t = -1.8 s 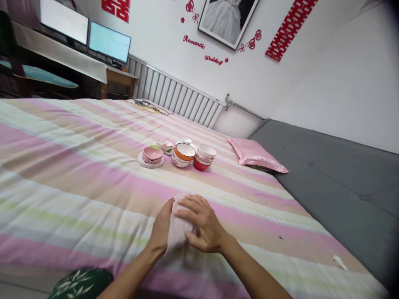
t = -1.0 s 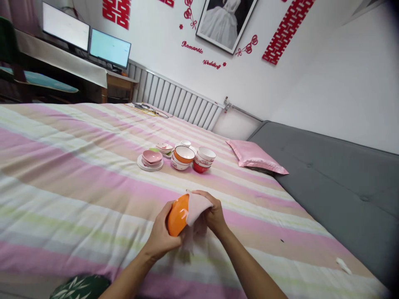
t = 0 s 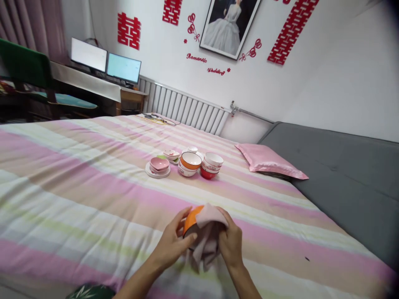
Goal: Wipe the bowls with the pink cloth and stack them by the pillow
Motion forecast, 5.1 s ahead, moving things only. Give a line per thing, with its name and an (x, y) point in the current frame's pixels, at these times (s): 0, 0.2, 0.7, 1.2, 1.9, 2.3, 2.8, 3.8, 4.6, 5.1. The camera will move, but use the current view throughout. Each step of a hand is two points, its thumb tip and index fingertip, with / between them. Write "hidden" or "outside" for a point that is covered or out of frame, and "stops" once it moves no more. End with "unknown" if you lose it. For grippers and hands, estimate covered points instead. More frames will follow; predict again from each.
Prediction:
orange bowl with white inside: (195, 224) (183, 229) (188, 222) (194, 219) (179, 231) (182, 218) (195, 218) (179, 217) (179, 217) (184, 215)
pale pink cloth: (209, 233) (199, 235) (201, 234) (205, 236) (196, 236) (197, 231) (209, 233) (196, 230) (196, 229) (197, 232)
left hand: (193, 235)/(192, 208) (178, 239)/(188, 218) (185, 225)/(190, 217) (190, 223)/(191, 221) (175, 235)/(183, 231) (181, 221)/(184, 224) (189, 224)/(187, 223) (184, 221)/(183, 234) (183, 219)/(183, 229) (186, 222)/(187, 231)
right hand: (220, 228)/(215, 208) (218, 241)/(207, 215) (214, 233)/(213, 211) (211, 226)/(205, 222) (212, 237)/(205, 214) (204, 229)/(205, 218) (218, 226)/(218, 213) (203, 231)/(210, 213) (202, 230)/(209, 213) (200, 229)/(199, 220)

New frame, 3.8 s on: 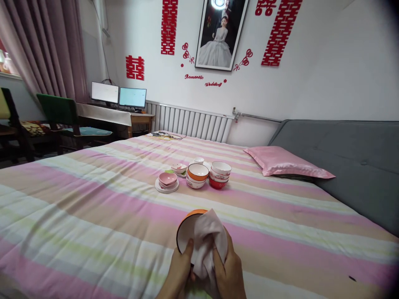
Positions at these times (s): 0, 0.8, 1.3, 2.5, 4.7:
orange bowl with white inside: (190, 231) (190, 231) (195, 229) (196, 229) (214, 239)
left hand: (195, 235)/(196, 250) (194, 233)/(195, 245) (196, 236)/(199, 246) (204, 242)/(204, 248) (220, 254)/(217, 262)
right hand: (216, 245)/(221, 225) (214, 245)/(220, 226) (212, 243)/(211, 234) (224, 241)/(222, 225) unknown

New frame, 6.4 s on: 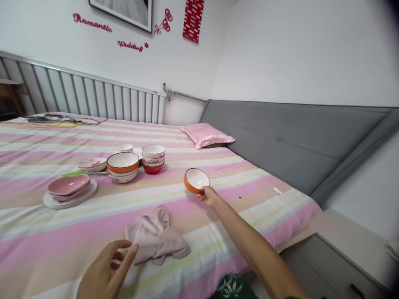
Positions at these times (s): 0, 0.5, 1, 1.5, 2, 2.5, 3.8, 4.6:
orange bowl with white inside: (197, 181) (205, 180) (211, 179) stops
orange bowl with white inside: (123, 163) (123, 163) (123, 163) (123, 163) (119, 169) (93, 192) hidden (93, 277)
pale pink cloth: (156, 238) (156, 238) (156, 238) (156, 238) (156, 238) (156, 238) (158, 211) (114, 252)

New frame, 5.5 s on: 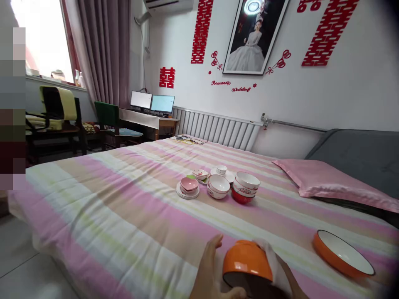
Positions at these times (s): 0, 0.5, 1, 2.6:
orange bowl with white inside: (247, 267) (233, 260) (238, 263) (239, 265)
pale pink cloth: (232, 256) (241, 259) (260, 270) (254, 285)
left hand: (243, 298)/(221, 240) (214, 267)/(220, 240) (216, 269)/(224, 242) (238, 296)/(223, 242)

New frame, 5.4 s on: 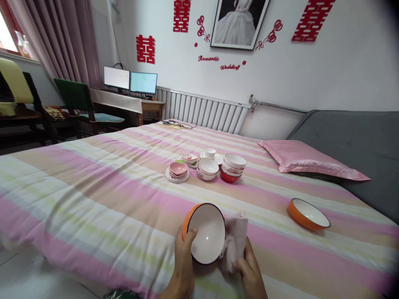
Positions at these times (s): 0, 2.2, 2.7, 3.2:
orange bowl with white inside: (204, 233) hidden (211, 231) (226, 243)
pale pink cloth: (234, 243) (212, 256) (229, 244) (220, 252)
right hand: (235, 255)/(234, 228) (215, 265)/(209, 249) (238, 239)/(240, 235) (219, 257)/(216, 246)

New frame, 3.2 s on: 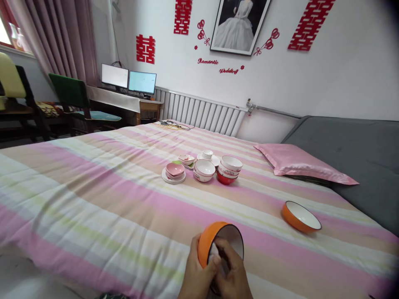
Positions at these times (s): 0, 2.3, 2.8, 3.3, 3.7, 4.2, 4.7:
orange bowl with white inside: (221, 245) (208, 237) (206, 239) (211, 236) (209, 234) (211, 235) (201, 228)
pale pink cloth: (214, 254) hidden (202, 271) (207, 273) (208, 261) (204, 271) (208, 253)
left hand: (217, 252)/(211, 233) (199, 230)/(199, 227) (200, 229)/(199, 227) (210, 242)/(202, 230) (207, 234)/(201, 225) (209, 242)/(205, 232) (201, 232)/(196, 220)

